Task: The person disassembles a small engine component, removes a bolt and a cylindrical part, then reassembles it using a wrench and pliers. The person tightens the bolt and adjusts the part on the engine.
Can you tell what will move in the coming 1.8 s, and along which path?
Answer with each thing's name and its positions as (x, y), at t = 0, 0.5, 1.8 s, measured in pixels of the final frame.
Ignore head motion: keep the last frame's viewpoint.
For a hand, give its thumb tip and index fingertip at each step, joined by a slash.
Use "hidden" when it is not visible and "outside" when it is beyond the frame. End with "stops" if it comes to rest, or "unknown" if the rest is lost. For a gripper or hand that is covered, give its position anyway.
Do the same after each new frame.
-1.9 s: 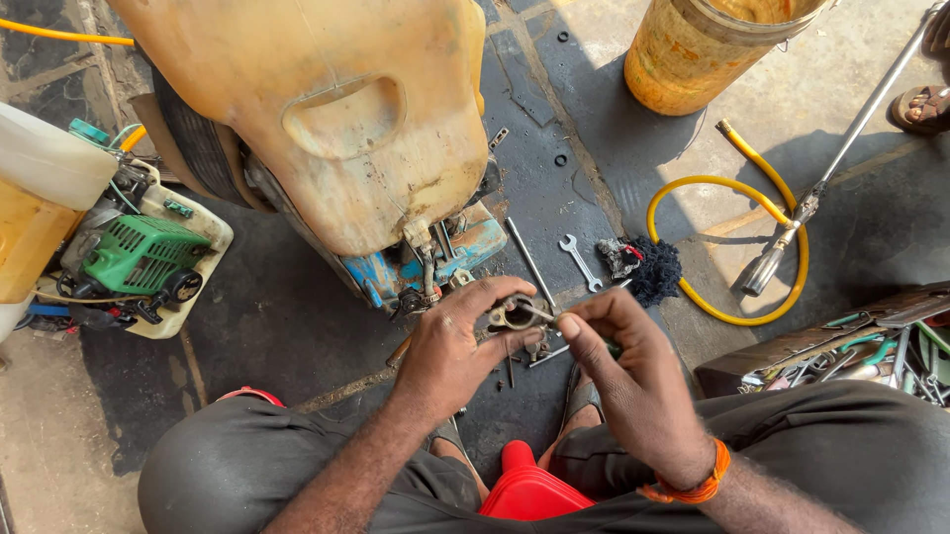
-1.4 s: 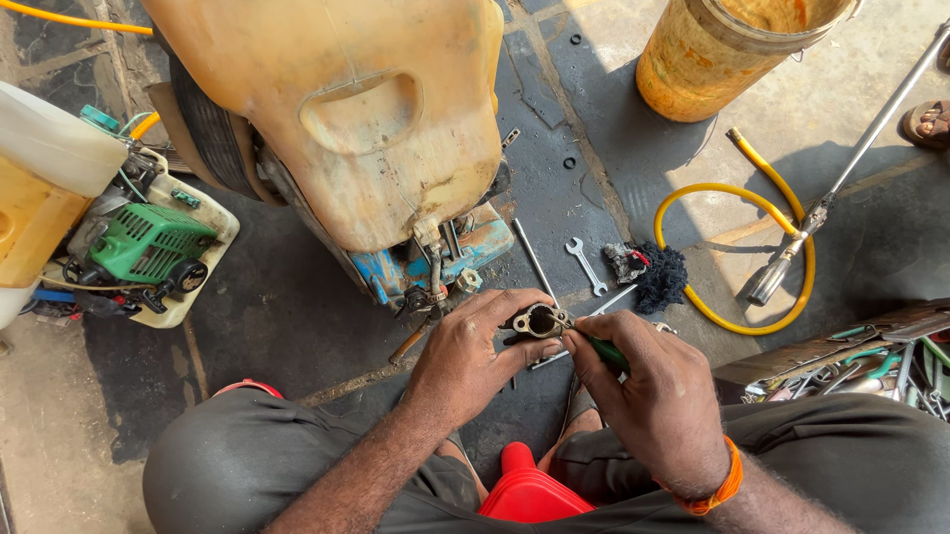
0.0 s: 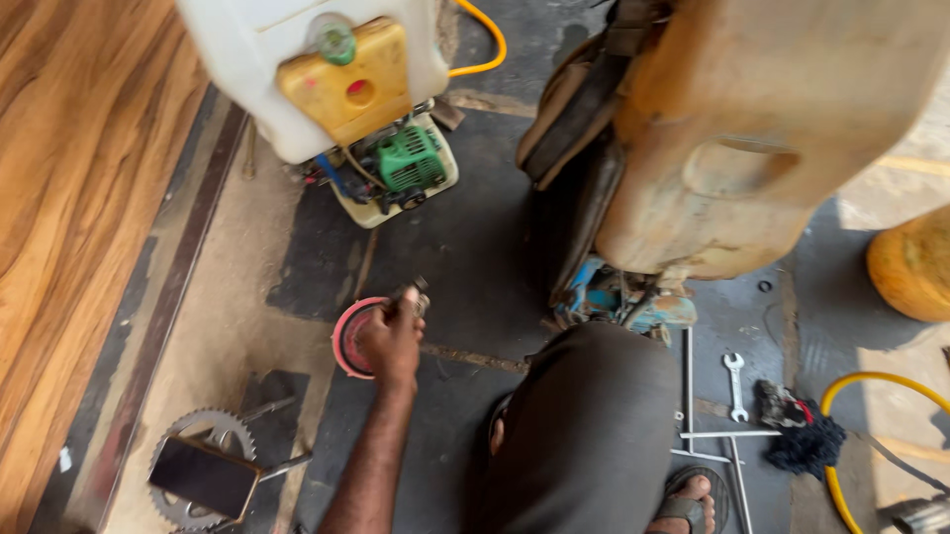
small metal cylinder housing: (411, 301) (408, 381) hidden
left hand: (415, 285)/(415, 296) (424, 371)/(402, 375) (503, 348)/(478, 338)

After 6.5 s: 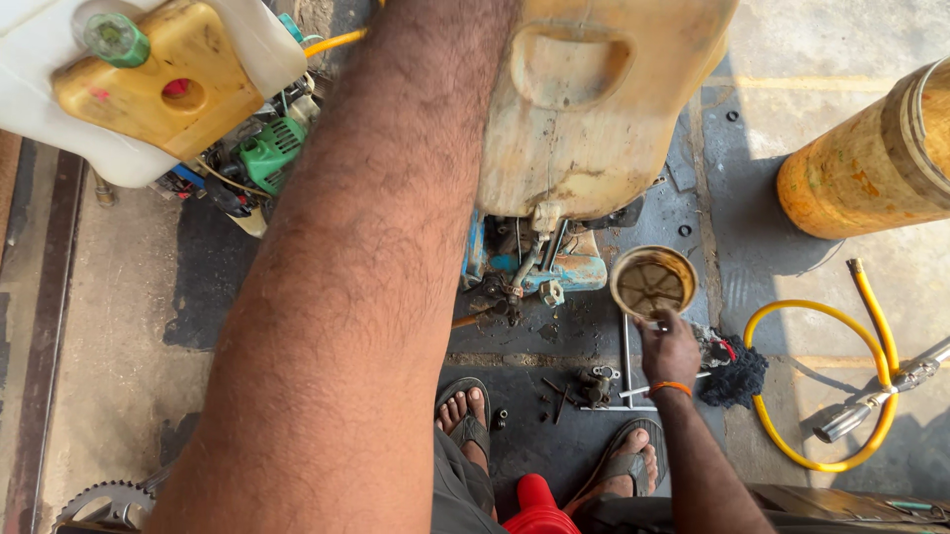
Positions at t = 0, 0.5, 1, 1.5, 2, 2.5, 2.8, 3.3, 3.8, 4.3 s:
long T-handle socket wrench: hidden (678, 428) (678, 428) (678, 428) (678, 428) (928, 400) (936, 410) (839, 421) (819, 417) (682, 353)
metal valve assembly with orange tube: (496, 297) (496, 297) (496, 297) (496, 297) (496, 297) (504, 314) (499, 308) (512, 310) (495, 314) (504, 327)
right hand: (625, 306)/(648, 304) (523, 342)/(531, 321) (828, 330)/(836, 291) (675, 459)/(669, 459) (670, 460)/(672, 463) (917, 432)/(892, 418) outside outside outside (911, 337)/(859, 317)

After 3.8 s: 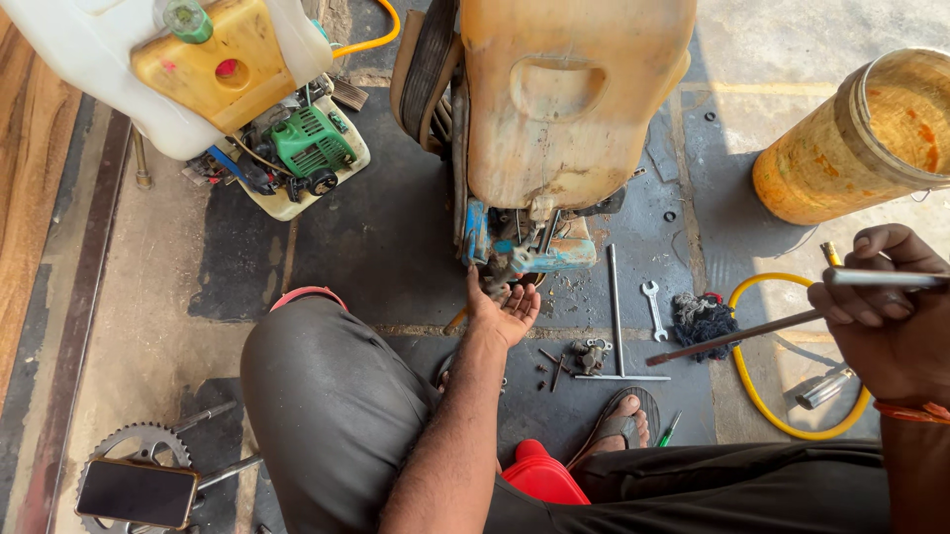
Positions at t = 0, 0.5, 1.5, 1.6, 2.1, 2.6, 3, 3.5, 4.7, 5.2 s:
long T-handle socket wrench: (779, 325) (657, 263) (653, 258) (648, 257) (647, 263) (646, 273) (652, 276) (646, 259) (639, 262) (637, 266)
left hand: (478, 258)/(518, 275) (495, 264)/(514, 256) (484, 262)/(500, 259) (484, 262)/(500, 259) (467, 267)/(495, 267) (496, 274)/(434, 288) (526, 265)/(500, 282) (520, 254)/(514, 277) (536, 238)/(519, 269) (534, 237)/(516, 268)
right hand: (926, 232)/(868, 262) (814, 185)/(777, 176) (783, 204)/(765, 212) (761, 203)/(754, 204) (749, 207)/(721, 193) (741, 222)/(721, 228) (736, 218)/(735, 241) (718, 203)/(745, 218) (701, 187)/(742, 217) (700, 196)/(747, 228)

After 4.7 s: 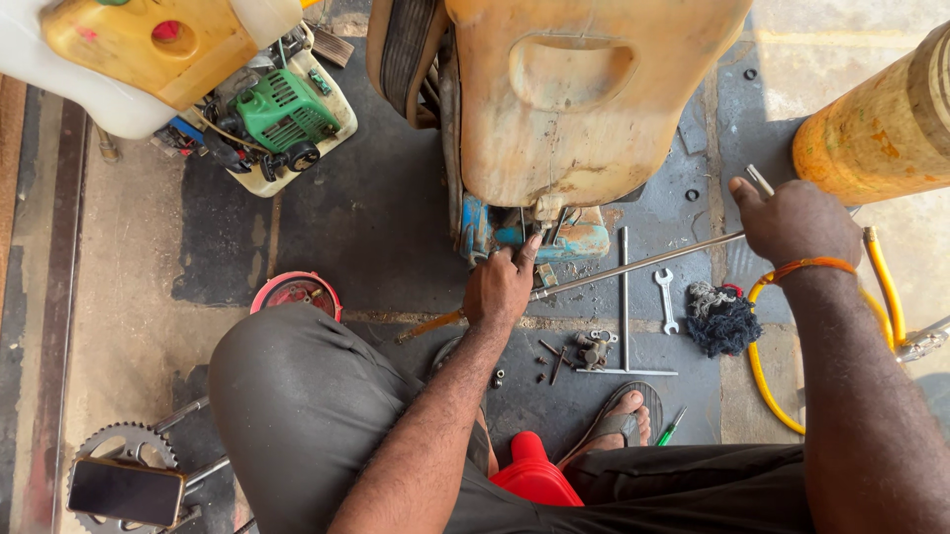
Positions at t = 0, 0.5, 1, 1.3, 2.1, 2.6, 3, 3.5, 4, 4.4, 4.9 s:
long T-handle socket wrench: (653, 260) (653, 265) (659, 270) (656, 264) (644, 263) (586, 270) (599, 276) (580, 274) (609, 321) (601, 329) (601, 329)
left hand: (538, 240)/(518, 269) (536, 239)/(516, 269) (537, 239)/(512, 265) (520, 237)/(515, 266) (430, 271)/(445, 291) (492, 280)/(513, 308) (542, 306)/(539, 327) (590, 316)/(586, 328) (546, 294)/(545, 311) (585, 316)/(589, 335) (707, 476)/(689, 431)
right hand: (735, 186)/(780, 221) (734, 199)/(785, 237) (748, 204)/(790, 236) (761, 210)/(755, 242) (753, 236)/(744, 253) (730, 246)/(755, 260) (748, 255)/(767, 266) (715, 265)/(743, 257) (762, 255)/(773, 235) outside/(901, 514) (794, 504)/(790, 517)

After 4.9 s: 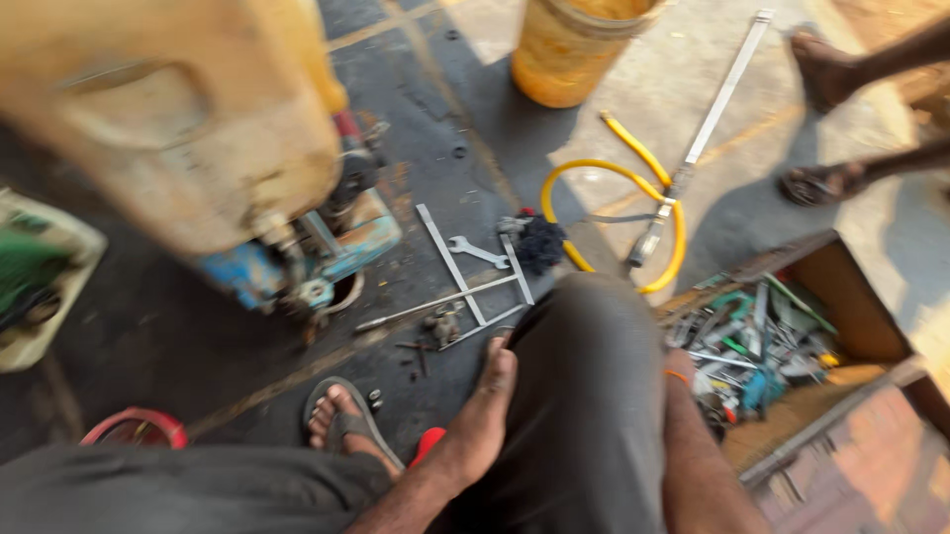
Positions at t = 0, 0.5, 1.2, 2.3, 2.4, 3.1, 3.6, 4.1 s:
pink-handled pliers: hidden hidden (373, 370) (370, 393) (368, 392) (363, 383) (359, 373) (358, 371)
metal valve assembly with orange tube: (310, 304) (310, 304) (310, 304) (296, 318) (299, 316) (310, 315) stops
left hand: (497, 358)/(501, 333) (423, 308)/(442, 325) (365, 343)/(375, 330) (379, 380)/(378, 362) (382, 379)/(382, 363) (382, 380)/(375, 373) (377, 375)/(374, 364) (368, 377)/(371, 364)
right hand: (645, 341)/(652, 353) (641, 271)/(646, 281) (354, 326)/(376, 309) (323, 310)/(307, 283) (311, 277)/(301, 280) (325, 262)/(316, 282) stops

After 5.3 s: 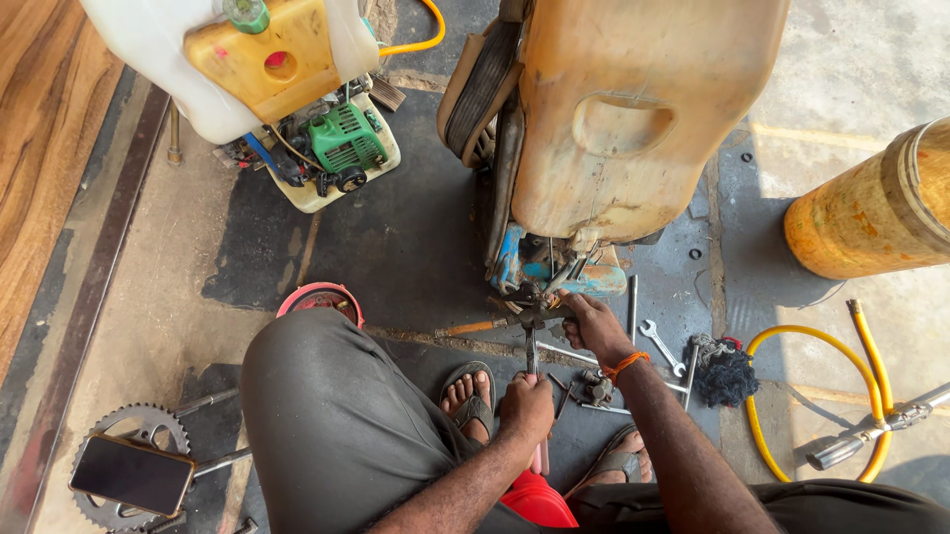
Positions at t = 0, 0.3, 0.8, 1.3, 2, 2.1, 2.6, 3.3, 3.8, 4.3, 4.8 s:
left hand: (543, 385)/(542, 390) (544, 401)/(540, 398) (556, 379)/(552, 375) (559, 371)/(555, 376) (566, 390)/(562, 388) (567, 387)/(561, 386) (570, 402)/(564, 400) (552, 393)/(545, 391) (531, 411)/(522, 406) (534, 402)/(524, 403) (546, 377)/(544, 393)
right hand: (566, 290)/(555, 304) (566, 290)/(558, 305) (569, 294)/(561, 307) (570, 296)/(565, 310) (572, 297)/(566, 311) (572, 296)/(568, 311) (577, 296)/(568, 306) (578, 298)/(571, 309) (582, 295)/(568, 306) (579, 295)/(577, 309) (581, 298)/(561, 303)

